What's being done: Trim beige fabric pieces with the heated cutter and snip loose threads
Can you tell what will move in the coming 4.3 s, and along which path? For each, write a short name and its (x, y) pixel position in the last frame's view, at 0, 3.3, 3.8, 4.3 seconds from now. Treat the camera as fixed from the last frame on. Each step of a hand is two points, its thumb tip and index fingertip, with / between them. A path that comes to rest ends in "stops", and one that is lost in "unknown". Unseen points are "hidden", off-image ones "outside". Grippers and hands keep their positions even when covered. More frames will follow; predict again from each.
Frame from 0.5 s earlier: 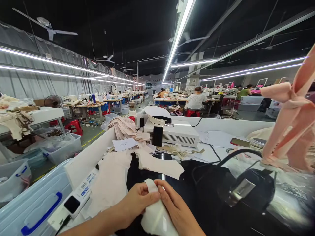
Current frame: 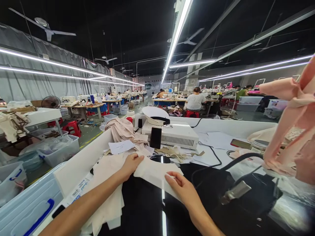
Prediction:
pale beige fabric piece with glossy template: (158, 174) (134, 219) (133, 219) (167, 221)
left hand: (146, 155)/(143, 161) (148, 207)/(140, 209) (149, 203)/(145, 206) outside

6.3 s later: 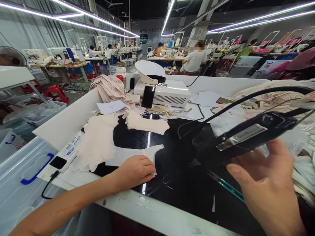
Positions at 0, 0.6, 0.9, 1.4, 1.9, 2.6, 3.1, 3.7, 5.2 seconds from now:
black heated cutter: (241, 139) (223, 154) (218, 155) stops
left hand: (155, 175)/(153, 175) (156, 173)/(156, 173) (156, 174)/(157, 174) (156, 171)/(156, 172) (150, 169)/(155, 173) (150, 172)/(153, 177) stops

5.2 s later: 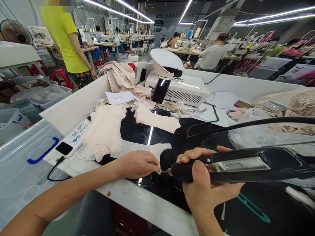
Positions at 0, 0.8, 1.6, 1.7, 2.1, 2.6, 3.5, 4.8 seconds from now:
pale beige fabric piece with glossy template: (140, 148) (140, 148) (140, 149) (140, 149) (141, 149) (134, 156) (125, 153) (125, 153)
black heated cutter: (241, 166) (237, 163) (233, 162) (232, 163) (232, 168) (260, 157) (219, 142) (218, 142)
left hand: (155, 168)/(159, 172) (154, 168)/(158, 173) (154, 169)/(158, 174) (154, 169)/(158, 173) (155, 171)/(158, 174) (153, 178)/(156, 178) (158, 166)/(164, 162) (158, 167)/(163, 162)
right hand: (191, 153)/(217, 148) (190, 151)/(216, 146) (189, 151)/(216, 147) (188, 150)/(214, 146) (185, 157)/(212, 151) (213, 144)/(238, 144) (191, 137)/(208, 137) (193, 137)/(209, 137)

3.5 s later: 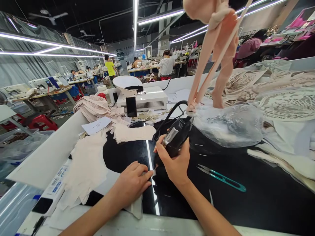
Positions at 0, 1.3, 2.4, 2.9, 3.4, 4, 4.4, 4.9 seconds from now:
pale beige fabric piece with glossy template: (114, 180) (114, 180) (115, 180) (118, 184) stops
black heated cutter: (175, 138) (174, 137) (187, 145) (188, 145) (188, 145) (179, 144) (185, 143) (187, 145)
left hand: (150, 180)/(153, 173) (150, 181)/(153, 173) (144, 185)/(147, 183) (154, 184)/(157, 185) (149, 185)/(152, 188) (150, 185)/(154, 187) (149, 185)/(153, 188) (149, 186)/(152, 189)
right hand: (155, 141)/(168, 136) (157, 141)/(169, 136) (161, 148)/(176, 144) (163, 148)/(178, 141) (163, 148)/(179, 140) (155, 147)/(169, 138) (160, 144)/(176, 137) (161, 148)/(175, 139)

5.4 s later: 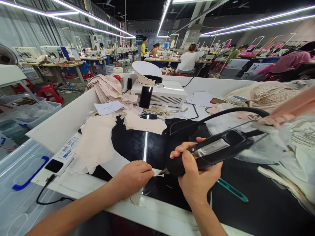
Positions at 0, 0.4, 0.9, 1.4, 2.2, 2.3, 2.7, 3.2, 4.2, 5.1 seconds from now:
pale beige fabric piece with glossy template: (121, 165) (121, 166) (124, 164) (124, 165) (126, 166) (126, 166) (126, 164) (125, 162) stops
black heated cutter: (212, 149) (210, 151) (217, 165) (221, 172) (217, 160) (211, 158) (203, 156) (198, 149) (197, 153) (191, 146)
left hand: (150, 173)/(152, 177) (145, 174)/(153, 173) (136, 176)/(147, 177) (142, 180)/(147, 176) (152, 211)/(153, 181) (151, 211)/(153, 181) (148, 212)/(152, 182) (147, 212)/(152, 183) (146, 206)/(146, 180) (145, 212)/(146, 181)
right hand: (178, 146)/(195, 140) (179, 147)/(196, 143) (179, 155)/(204, 153) (177, 161)/(205, 158) (179, 151)/(201, 149) (176, 149)/(197, 147) (172, 149)/(191, 146) (167, 146)/(184, 142) (164, 149)/(183, 144) (162, 141)/(180, 137)

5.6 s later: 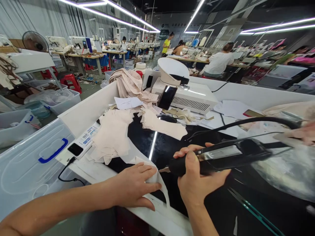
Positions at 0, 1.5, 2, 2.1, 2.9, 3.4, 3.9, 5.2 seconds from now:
pale beige fabric piece with glossy template: (139, 158) (145, 185) (145, 188) (144, 188) (147, 166) (152, 172) (152, 175) (151, 184)
black heated cutter: (221, 156) (266, 179) (245, 170) (244, 170) (251, 180) (249, 179) (240, 169) (236, 172)
left hand: (156, 212)/(159, 186) (147, 169)/(154, 174) (145, 172)/(153, 177) (145, 172)/(154, 178) (160, 186)/(165, 184) (158, 184)/(165, 182) (158, 185)/(165, 183) (155, 187)/(159, 180)
right hand: (184, 148)/(206, 148) (217, 160)/(241, 163) (201, 156)/(224, 157) (200, 156)/(224, 158) (201, 163)/(230, 165) (204, 162)/(232, 164) (198, 154)/(221, 155) (192, 159)/(217, 158)

